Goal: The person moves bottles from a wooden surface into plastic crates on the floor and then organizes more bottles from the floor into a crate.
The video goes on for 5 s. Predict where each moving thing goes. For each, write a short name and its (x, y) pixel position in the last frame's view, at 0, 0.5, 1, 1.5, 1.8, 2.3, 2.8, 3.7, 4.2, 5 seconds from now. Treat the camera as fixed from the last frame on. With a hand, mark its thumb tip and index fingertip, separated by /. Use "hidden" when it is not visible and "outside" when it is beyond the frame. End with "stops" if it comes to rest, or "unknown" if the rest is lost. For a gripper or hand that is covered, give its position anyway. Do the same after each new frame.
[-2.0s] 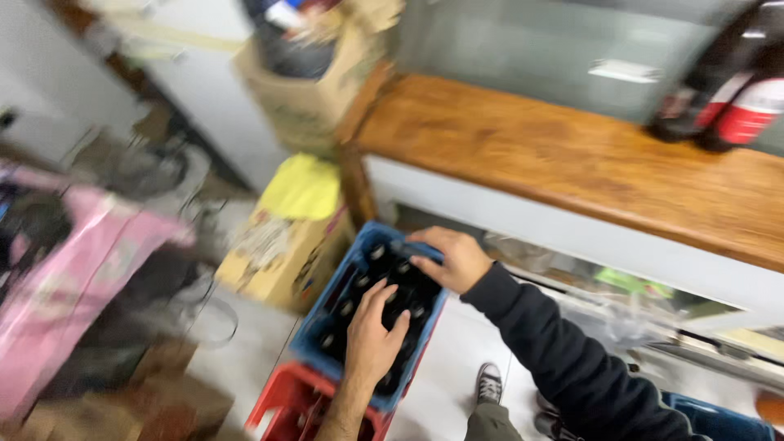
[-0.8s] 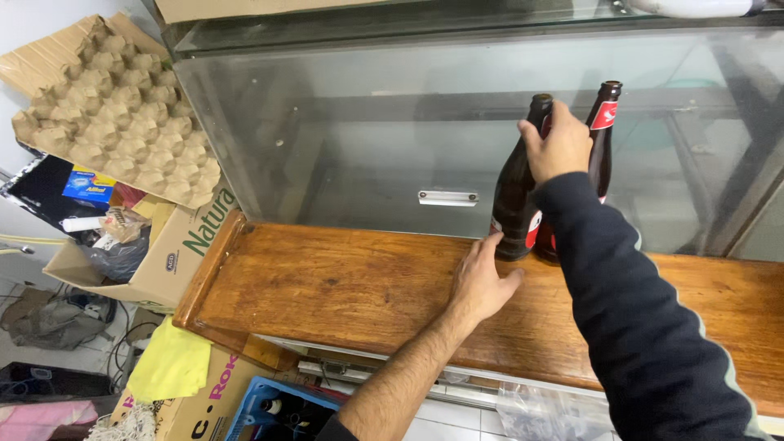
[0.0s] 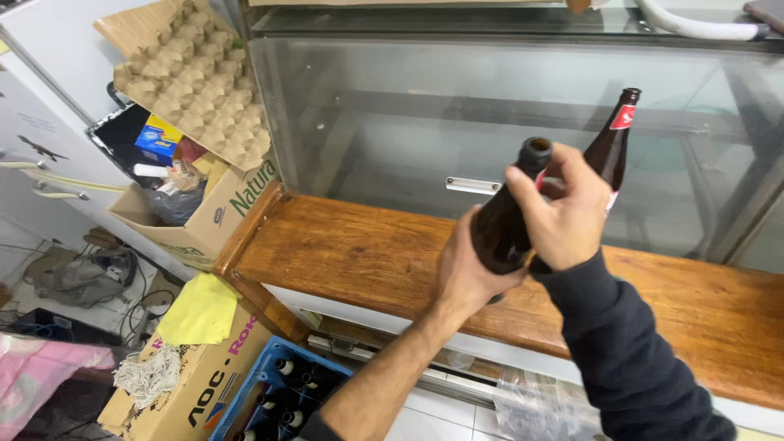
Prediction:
brown beer bottle with red label: (508, 220) (359, 339) outside outside outside outside outside outside hidden hidden
left hand: (532, 274)/(481, 202) (400, 388)/(337, 312) outside outside outside outside outside outside outside (578, 277)/(559, 234)
right hand: (511, 172)/(534, 149) (333, 306)/(331, 279) outside outside outside outside outside outside (282, 390)/(281, 368) (606, 167)/(637, 142)

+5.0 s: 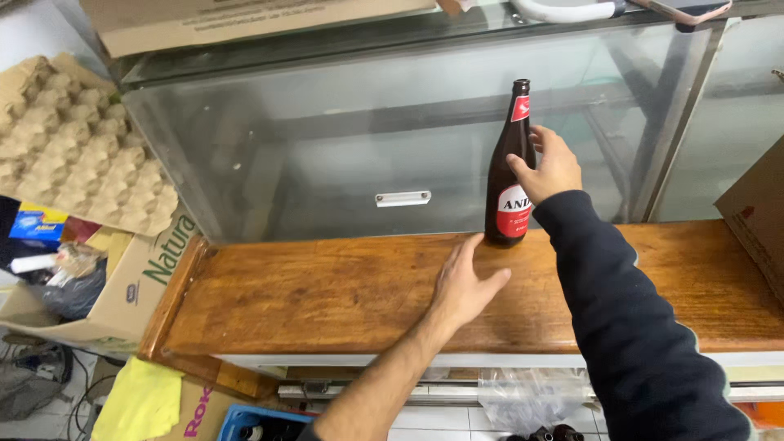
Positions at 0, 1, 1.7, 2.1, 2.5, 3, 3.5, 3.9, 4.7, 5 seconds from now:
brown beer bottle with red label: (511, 178) (492, 200) (300, 360) outside outside outside outside outside outside hidden
left hand: (507, 274)/(483, 233) (514, 237)/(465, 193) outside/(213, 417) outside outside outside outside outside outside outside
right hand: (510, 159)/(533, 130) (477, 181)/(506, 166) (179, 428)/(180, 404) outside outside outside outside outside outside outside

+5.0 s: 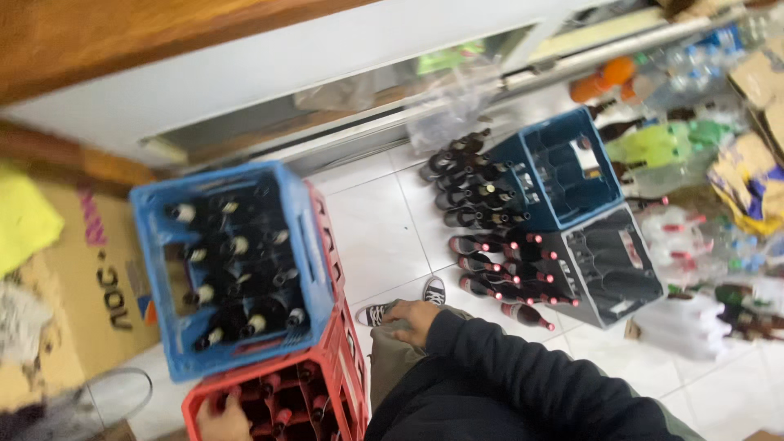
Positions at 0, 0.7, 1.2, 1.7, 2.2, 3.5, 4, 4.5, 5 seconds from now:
brown beer bottle with blue label: hidden (490, 174) (490, 174) (490, 174) (496, 169) (575, 133) (549, 140) (522, 152) (535, 149)
left hand: (234, 391)/(223, 391) (407, 291)/(404, 279) (475, 241)/(474, 235) (500, 199)/(496, 193) (499, 179)/(505, 164) (591, 127)/(594, 121) (554, 135)/(555, 131) (522, 149)/(523, 147) (526, 185)/(528, 182)
right hand: (392, 335)/(383, 322) (471, 303)/(469, 290) (476, 292)/(479, 283) (481, 245)/(483, 239) (490, 213)/(493, 206) (545, 155)/(573, 140) (493, 194)/(501, 187) (493, 197)/(499, 190) (502, 200)/(507, 194)

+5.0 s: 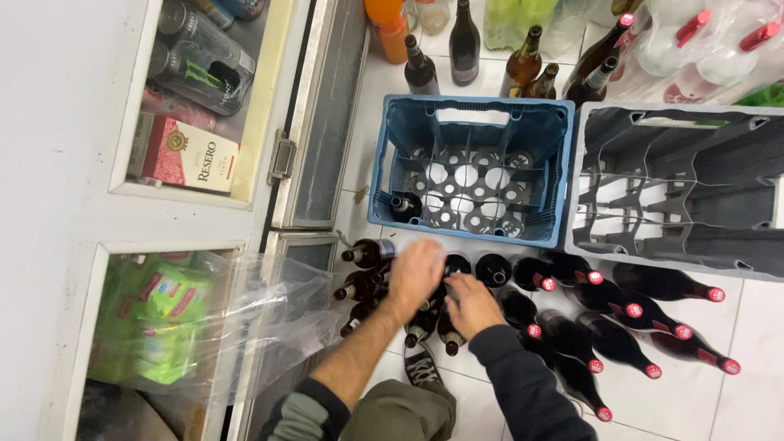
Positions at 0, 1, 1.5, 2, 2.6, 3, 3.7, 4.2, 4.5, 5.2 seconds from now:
brown beer bottle with blue label: (456, 267) (447, 264) (440, 225) (429, 193) (438, 203) (443, 207) (445, 217) (440, 212) stops
left hand: (444, 257)/(443, 247) (438, 258)/(437, 228) (429, 168)/(416, 98) (423, 146)/(408, 98) (436, 195)/(435, 180) (444, 201)/(441, 191) (442, 222)/(445, 215) (500, 297)/(512, 270) (486, 287)/(497, 282) (498, 243)/(495, 217)
right hand: (446, 299)/(444, 280) (437, 308)/(471, 238) (417, 264)/(458, 188) (438, 232)/(460, 168) (487, 320)/(487, 297) (478, 323)/(478, 299) (474, 334)/(477, 312) (479, 340)/(480, 321) (492, 337)/(494, 317) (473, 304)/(519, 234)

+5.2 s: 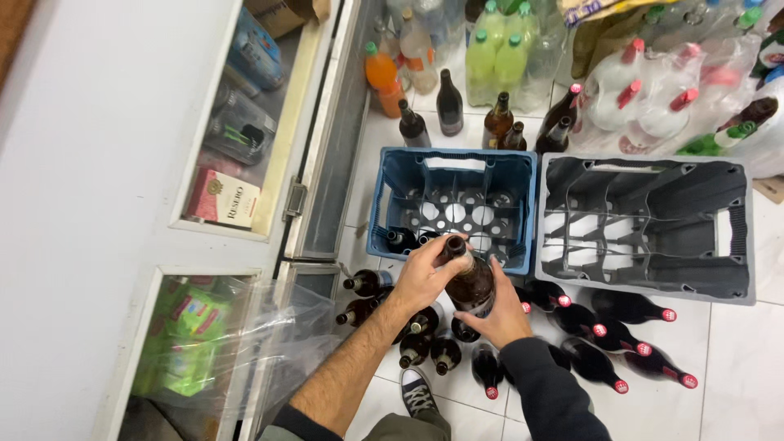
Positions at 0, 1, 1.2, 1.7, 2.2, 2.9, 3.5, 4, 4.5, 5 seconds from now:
brown beer bottle with blue label: (469, 282) (444, 227) (450, 222) (458, 228) (462, 231) (459, 234) (469, 246) stops
brown beer bottle with blue label: (466, 327) (466, 327) (466, 327) (466, 327) (466, 327) (466, 327) (466, 327) (466, 327) (467, 321) (473, 310)
left hand: (469, 259)/(467, 239) (425, 166)/(435, 149) (438, 171)/(442, 153) (458, 215)/(454, 201) (464, 222)/(460, 210) (457, 235)/(454, 222) (465, 253)/(467, 243) (477, 345)/(481, 317) (466, 332)/(476, 328) (471, 317)/(474, 303)
right hand: (457, 315)/(494, 255) (425, 263)/(470, 209) (436, 255)/(475, 201) (474, 278)/(487, 250) (456, 313)/(469, 276) (456, 319)/(469, 283) (470, 326)/(479, 293) (487, 331)/(484, 304) (486, 343)/(481, 315) (473, 352)/(481, 299)

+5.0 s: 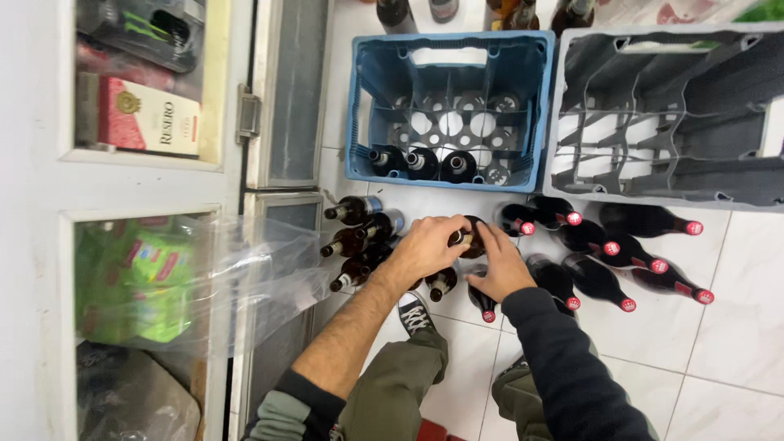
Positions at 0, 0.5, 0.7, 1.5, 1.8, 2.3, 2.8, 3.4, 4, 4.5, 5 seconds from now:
brown beer bottle with blue label: (468, 236) (468, 241) (464, 240) (549, 181) (549, 137) (528, 128) (510, 150) (504, 167) (497, 163) stops
left hand: (465, 245)/(468, 229) (469, 194)/(465, 177) (460, 136)/(478, 137) (603, 138)/(571, 108) (566, 122)/(553, 100) (535, 117)/(523, 98) (515, 146)/(505, 133) (495, 176)/(504, 171) (433, 221)/(431, 208) (415, 256)/(417, 249) (405, 247)/(411, 234)
right hand: (467, 280)/(477, 222) (446, 273)/(478, 202) (448, 264)/(478, 193) (515, 233)/(557, 146) (540, 196)/(575, 131) (535, 248)/(542, 202) (500, 272)/(497, 237) (491, 291)/(482, 267) (472, 298)/(463, 275) (444, 301)/(434, 280) (424, 266)/(433, 207)

